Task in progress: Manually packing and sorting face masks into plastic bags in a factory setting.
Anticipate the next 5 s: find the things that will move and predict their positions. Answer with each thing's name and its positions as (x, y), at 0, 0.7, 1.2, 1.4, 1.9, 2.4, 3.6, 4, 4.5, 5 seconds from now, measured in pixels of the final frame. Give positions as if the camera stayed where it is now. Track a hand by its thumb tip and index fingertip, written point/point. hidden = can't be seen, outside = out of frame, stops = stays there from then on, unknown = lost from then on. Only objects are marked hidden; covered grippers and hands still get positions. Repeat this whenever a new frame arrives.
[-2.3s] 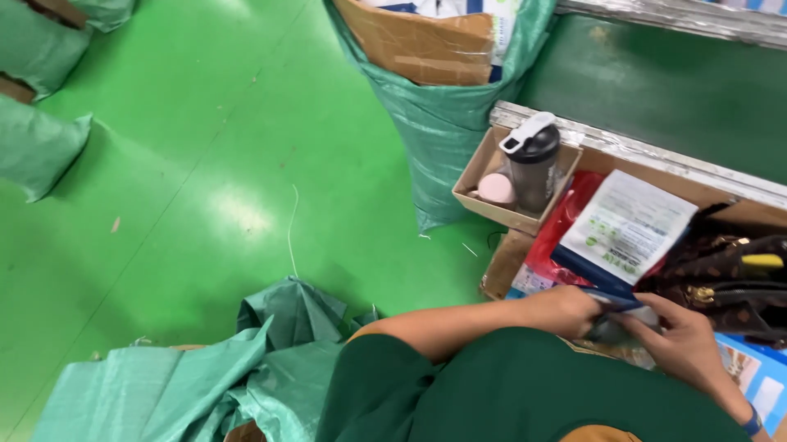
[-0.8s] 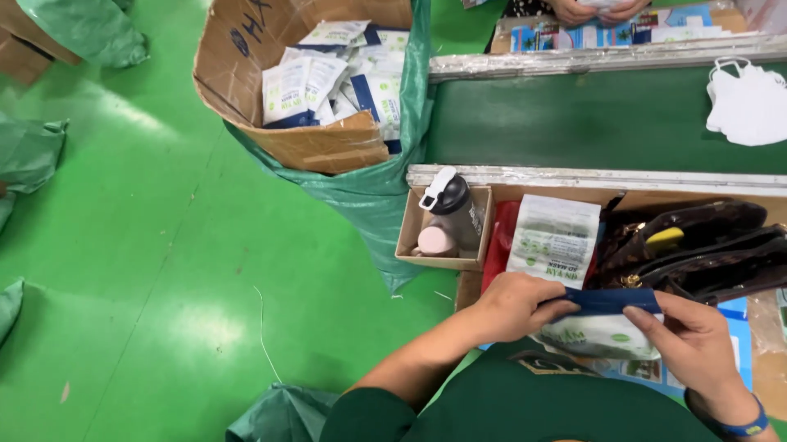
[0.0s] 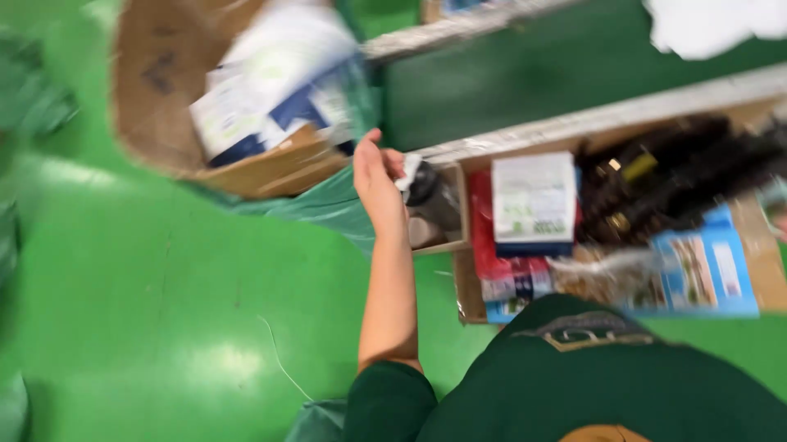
white and blue mask pouch: (534, 204) (534, 204) (534, 204) (534, 204) (534, 204) (534, 204) (534, 204) (534, 204) (534, 204) (532, 152)
stack of white face masks: (695, 25) (695, 25) outside (657, 3) (601, 81) (606, 60) (597, 70) (601, 77) (527, 201) (550, 254)
left hand: (369, 145)/(380, 132) (608, 51)/(577, 46) (650, 29)/(614, 0) (623, 65)/(607, 15) (601, 114)/(578, 72) (605, 78)/(579, 61) (575, 82)/(565, 47) (589, 85)/(584, 66) (516, 205)/(514, 196) (542, 256)/(539, 250)
right hand: (760, 192)/(737, 203) (689, 33)/(699, 21) (686, 30)/(714, 6) (674, 46)/(655, 14) (607, 122)/(605, 88) (606, 105)/(603, 101) (607, 91)/(591, 74) (615, 119)/(605, 104) (538, 197)/(529, 194) (524, 196)/(515, 187)

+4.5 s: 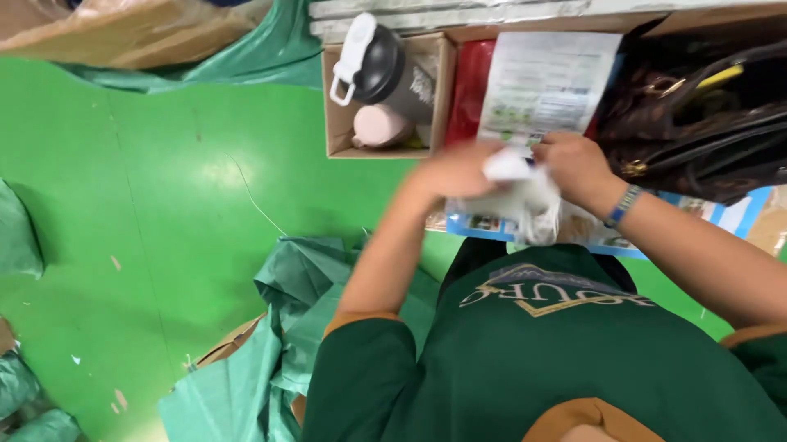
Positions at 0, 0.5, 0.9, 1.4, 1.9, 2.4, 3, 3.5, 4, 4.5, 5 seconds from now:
white and blue mask pouch: (545, 88) (528, 132) (558, 217) (553, 252) (526, 202) (573, 183) (598, 299) (605, 256) outside outside outside
stack of white face masks: (523, 190) (539, 234) (509, 191) (486, 207) (478, 203) (489, 208) hidden hidden hidden hidden hidden
left hand: (508, 188)/(512, 165) (528, 233)/(529, 220) (491, 191)/(496, 171) (498, 206)/(503, 193) (498, 200)/(499, 180) (518, 219)/(536, 200) (528, 305)/(544, 274) (554, 269)/(545, 259) (439, 23)/(450, 3) outside outside
right hand: (546, 165)/(536, 157) (526, 164)/(517, 150) (573, 166)/(560, 152) (512, 217)/(507, 185) (520, 226)/(520, 190) (525, 255)/(527, 224) (586, 285)/(580, 264) (641, 254)/(637, 244) outside outside outside

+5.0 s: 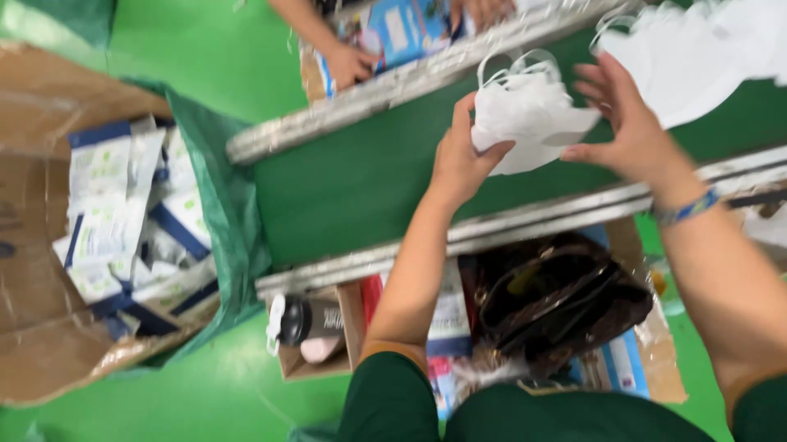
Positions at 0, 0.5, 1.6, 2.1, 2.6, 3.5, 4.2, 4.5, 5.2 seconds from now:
white and blue mask pouch: (445, 307) (445, 307) (445, 307) (445, 283) (437, 288) (417, 326) (449, 412) (470, 409) outside
stack of white face masks: (526, 120) (477, 198) (409, 409) (454, 403) (441, 402) (349, 379) hidden hidden hidden
left hand: (512, 146)/(480, 95) (486, 221)/(454, 171) (398, 407)/(400, 370) (446, 402)/(450, 380) (435, 399)/(437, 378) (359, 365)/(356, 341) (446, 415)/(455, 393) (451, 439)/(455, 427) outside
right hand: (565, 147)/(586, 85) (473, 224)/(462, 167) (428, 354)/(429, 349) (440, 338)/(443, 331) (430, 337)/(433, 332) (364, 409)/(348, 382) outside outside/(439, 423) outside/(429, 434)

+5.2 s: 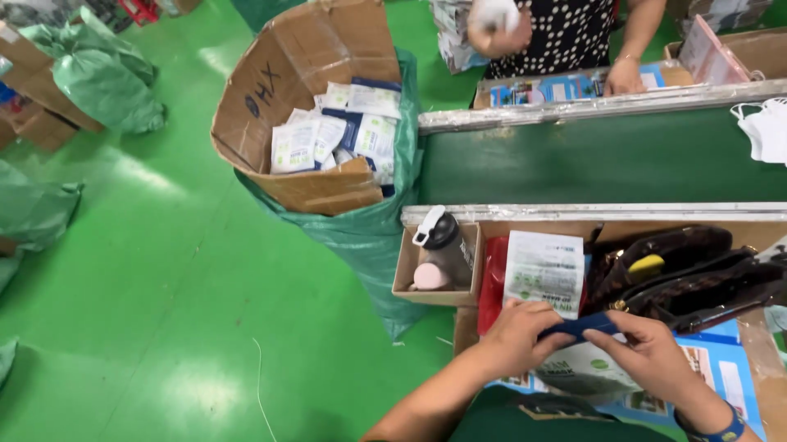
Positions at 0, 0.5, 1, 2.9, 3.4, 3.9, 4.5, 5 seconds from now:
white and blue mask pouch: (584, 356) (624, 356) (370, 102) hidden hidden hidden hidden hidden
stack of white face masks: (767, 129) (767, 129) (767, 129) (767, 129) (767, 129) (767, 129) (706, 140) (703, 138)
left hand: (568, 347)/(558, 340) (590, 339)/(587, 329) (412, 211)/(428, 218) (557, 336)/(556, 331) (589, 337)/(589, 337) (619, 267)/(621, 264) (693, 163)/(650, 156) (659, 195)/(648, 154)
right hand: (592, 338)/(588, 333) (649, 319)/(640, 317) (726, 301)/(713, 308) unknown

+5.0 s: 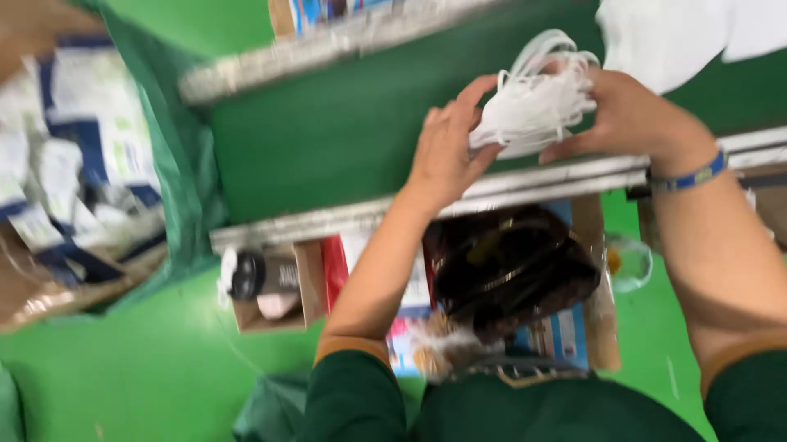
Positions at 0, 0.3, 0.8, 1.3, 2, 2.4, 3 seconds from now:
white and blue mask pouch: (387, 270) (387, 270) (387, 270) (387, 270) (409, 272) (396, 314) (343, 349)
stack of white face masks: (531, 108) (477, 171) (482, 175) (417, 368) (390, 409) (375, 421) outside
left hand: (500, 149)/(481, 77) (477, 189)/(454, 132) (483, 183)/(466, 146) (412, 369)/(416, 322) (405, 386)/(409, 362) (387, 397)/(397, 373) outside/(270, 416)
right hand: (551, 143)/(558, 46) (499, 179)/(479, 143) (490, 177)/(479, 148) (448, 350)/(429, 318) (406, 326)/(406, 321) (378, 345)/(364, 337) (303, 407)/(285, 393)

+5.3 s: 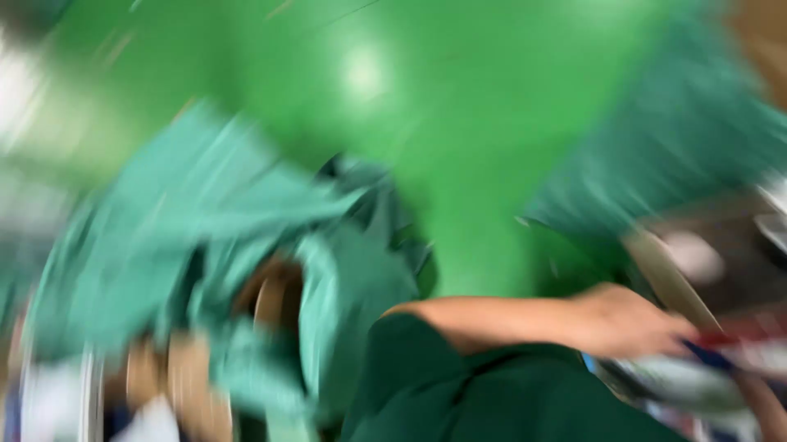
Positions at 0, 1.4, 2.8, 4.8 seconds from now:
stack of white face masks: hidden outside outside (713, 311)
left hand: (683, 359)/(691, 343) outside outside (734, 337)/(713, 328)

